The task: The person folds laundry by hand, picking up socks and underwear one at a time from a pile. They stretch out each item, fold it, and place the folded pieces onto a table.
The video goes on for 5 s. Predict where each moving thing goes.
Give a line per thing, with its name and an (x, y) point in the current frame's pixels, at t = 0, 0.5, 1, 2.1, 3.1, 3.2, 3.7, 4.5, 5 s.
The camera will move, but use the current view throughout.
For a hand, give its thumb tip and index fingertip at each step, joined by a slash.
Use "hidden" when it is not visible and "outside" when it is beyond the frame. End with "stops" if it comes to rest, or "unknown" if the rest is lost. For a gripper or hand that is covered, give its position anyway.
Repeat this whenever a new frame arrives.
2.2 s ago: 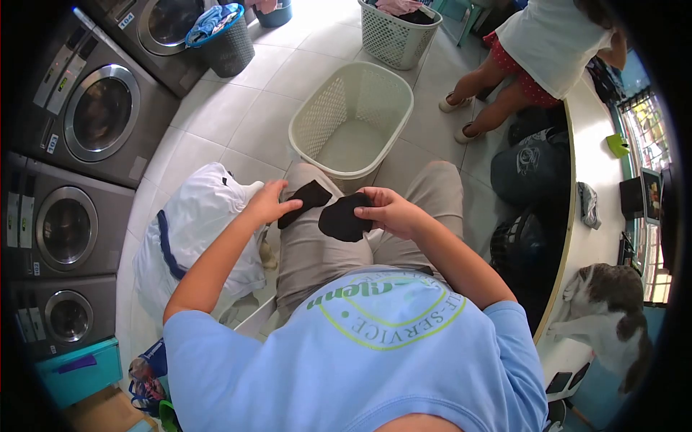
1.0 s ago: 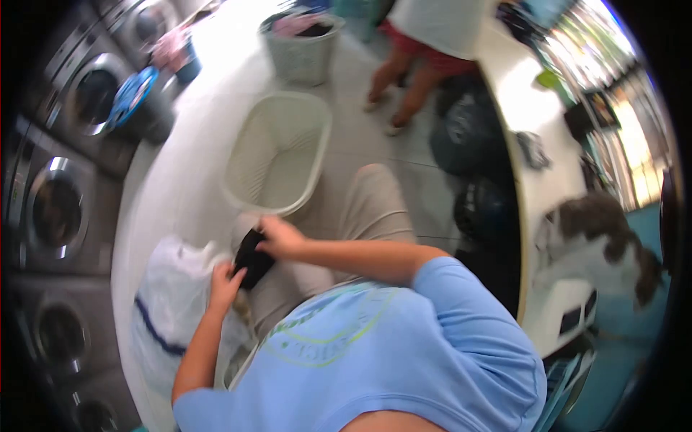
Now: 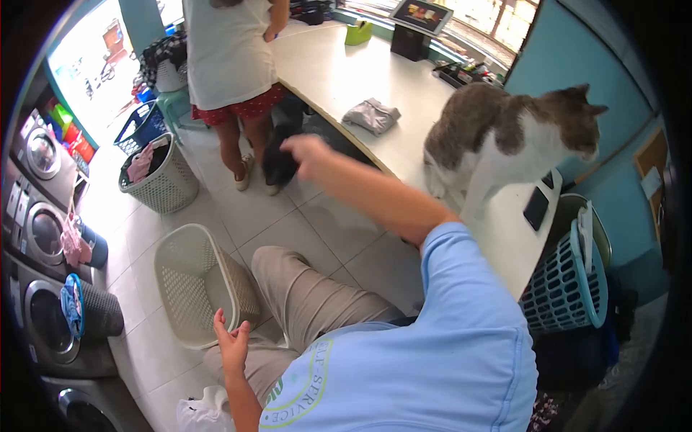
pair of black socks: (280, 158) (346, 87) stops
navy boxer briefs with flag print: outside outside outside (237, 344) (231, 319) (218, 325) (204, 327) (235, 318) (255, 320)
left hand: (245, 324)/(220, 310) (214, 332)/(193, 325) (171, 431)/outside (217, 325)/(223, 326) (248, 328)/(241, 314) (253, 328)/(246, 313) (256, 335)/(254, 319) (252, 332)/(256, 315) (212, 330)/(230, 310)
right hand: (282, 146)/(283, 145) (271, 165)/(275, 140) (247, 266)/(251, 259) (221, 315)/(214, 305) (219, 299)/(204, 334) (212, 284)/(190, 327) (177, 320)/(176, 347) (214, 295)/(206, 311) (242, 290)/(240, 300)

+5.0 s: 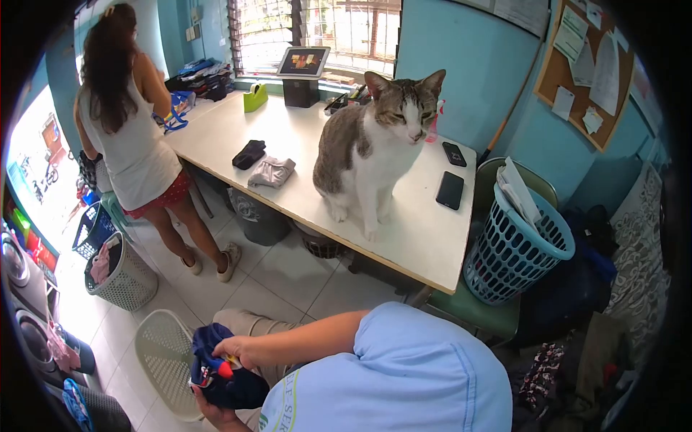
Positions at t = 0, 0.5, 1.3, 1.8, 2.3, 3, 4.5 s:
navy boxer briefs with flag print: (225, 373) (217, 380) (210, 396) (238, 361) (261, 371) (271, 362) (196, 357)
left hand: (190, 387)/(201, 368) (187, 384)/(198, 368) (209, 377)/(215, 368) (248, 421)/(247, 416) (269, 408)/(265, 407) (275, 410)/(271, 405) outside
right hand: (206, 349)/(208, 358) (211, 355)/(211, 370) (254, 406)/(249, 404) (220, 309)/(221, 317) (396, 403)/(332, 405) outside (188, 274)/(191, 261)

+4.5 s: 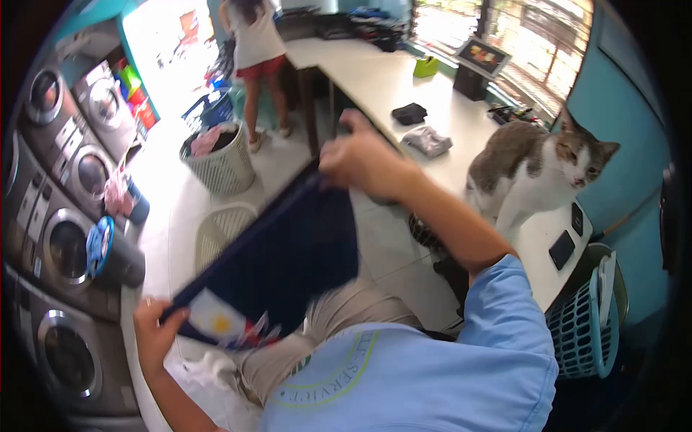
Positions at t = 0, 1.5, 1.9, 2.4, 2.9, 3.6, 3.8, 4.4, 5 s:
navy boxer briefs with flag print: (276, 265) (310, 302) (330, 263) (272, 227) (257, 251) (268, 233) (260, 245) (334, 272) (331, 289)
left hand: (184, 316)/(171, 313) (209, 305)/(207, 296) (207, 321)/(200, 308) (171, 269)/(172, 258) (183, 284)/(180, 276) (178, 276)/(171, 263) (172, 275)/(161, 264) (205, 307)/(196, 302) (218, 340)/(213, 320)
right hand: (328, 186)/(338, 176) (342, 286)/(341, 273) (369, 194)/(364, 185) (336, 196)/(351, 182) (344, 210)/(350, 205) (350, 165)/(355, 163) (355, 165)/(361, 157) (381, 237)/(389, 217) (383, 232)/(384, 221)

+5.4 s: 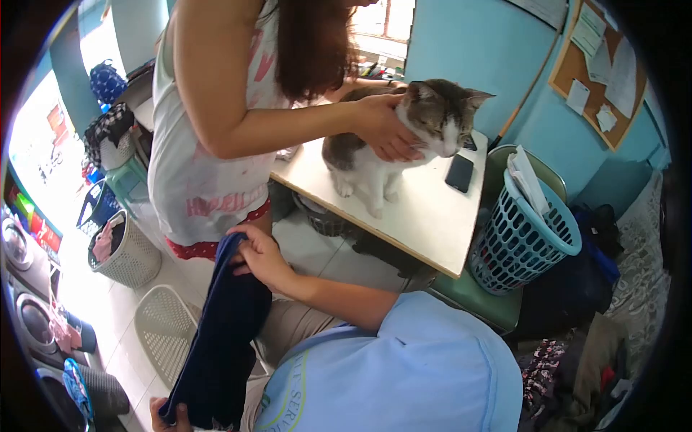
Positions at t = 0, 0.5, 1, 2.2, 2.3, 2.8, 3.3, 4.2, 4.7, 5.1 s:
navy boxer briefs with flag print: (222, 340) (238, 343) (209, 381) (235, 332) (233, 331) (253, 323) (208, 308) (247, 322) (231, 319) (237, 312)
left hand: (181, 402)/(172, 399) (253, 401)/(240, 395) (197, 391)/(187, 391) (271, 383)/(265, 371) (272, 381)/(260, 358) (289, 357)/(286, 340) (216, 353)/(206, 350) (280, 350)/(280, 338) (231, 322)/(230, 312) (232, 315)/(207, 318)
right hand: (234, 241)/(228, 232) (224, 323)/(191, 284) (219, 356)/(201, 363) (299, 333)/(277, 331) (296, 337)/(278, 334) (260, 287)/(264, 292) (228, 257)/(229, 258) (254, 277)/(252, 286) (241, 296)/(244, 303) (243, 293)/(253, 293)

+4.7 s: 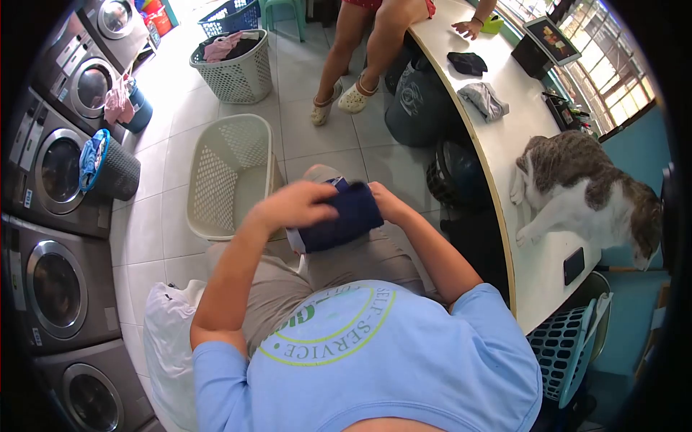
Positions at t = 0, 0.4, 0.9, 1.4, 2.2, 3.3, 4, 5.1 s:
navy boxer briefs with flag print: (338, 217) (334, 205) (327, 209) (385, 228) (533, 290) (550, 266) (564, 267) (564, 267)
white shirt: (171, 346) (171, 346) (171, 346) (171, 346) (171, 346) (171, 346) (171, 346) (157, 397)
left hand: (334, 219)/(338, 206) (319, 200)/(290, 182) (311, 217)/(309, 206) (357, 219)/(367, 220) (528, 280)/(524, 296) (263, 209)/(267, 211) (275, 208)/(272, 204) (197, 339)/(198, 342)
right hand: (352, 195)/(346, 202) (350, 190)/(355, 196) (356, 200)/(351, 196) (433, 230)/(421, 207) (566, 288)/(561, 272) (561, 246)/(571, 244) (485, 249)/(482, 247) (368, 209)/(368, 194)

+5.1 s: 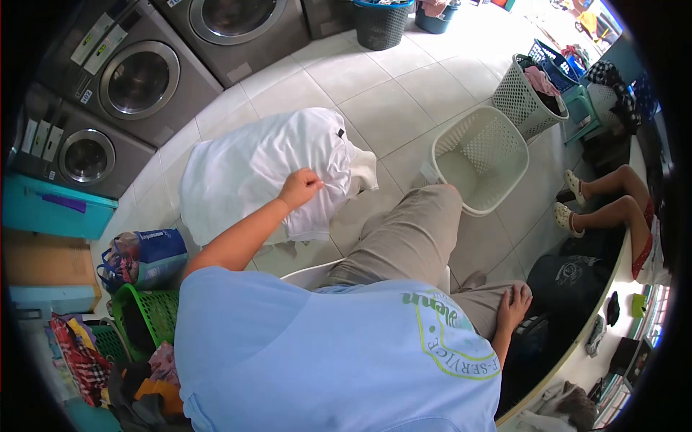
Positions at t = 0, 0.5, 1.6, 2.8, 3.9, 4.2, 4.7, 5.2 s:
white shirt: (265, 173) (314, 168) (484, 309) (513, 370) stops
light grey briefs: hidden (205, 207) (232, 155) (486, 225) (494, 194) (503, 219) (448, 216) (521, 249)
left hand: (322, 184)/(317, 186) (465, 281)/(468, 276) (215, 135)/(219, 144) (459, 190)/(472, 192) (458, 144)/(491, 129) (495, 198)/(514, 193) (509, 217)/(500, 215) (444, 279)/(454, 273)
right hand: (506, 293)/(515, 287) (432, 235)/(447, 201) (478, 336)/(487, 322) (575, 235)/(539, 226) (575, 229)/(578, 221) (565, 225)/(565, 216) (492, 230)/(506, 190) (592, 239)/(579, 229)

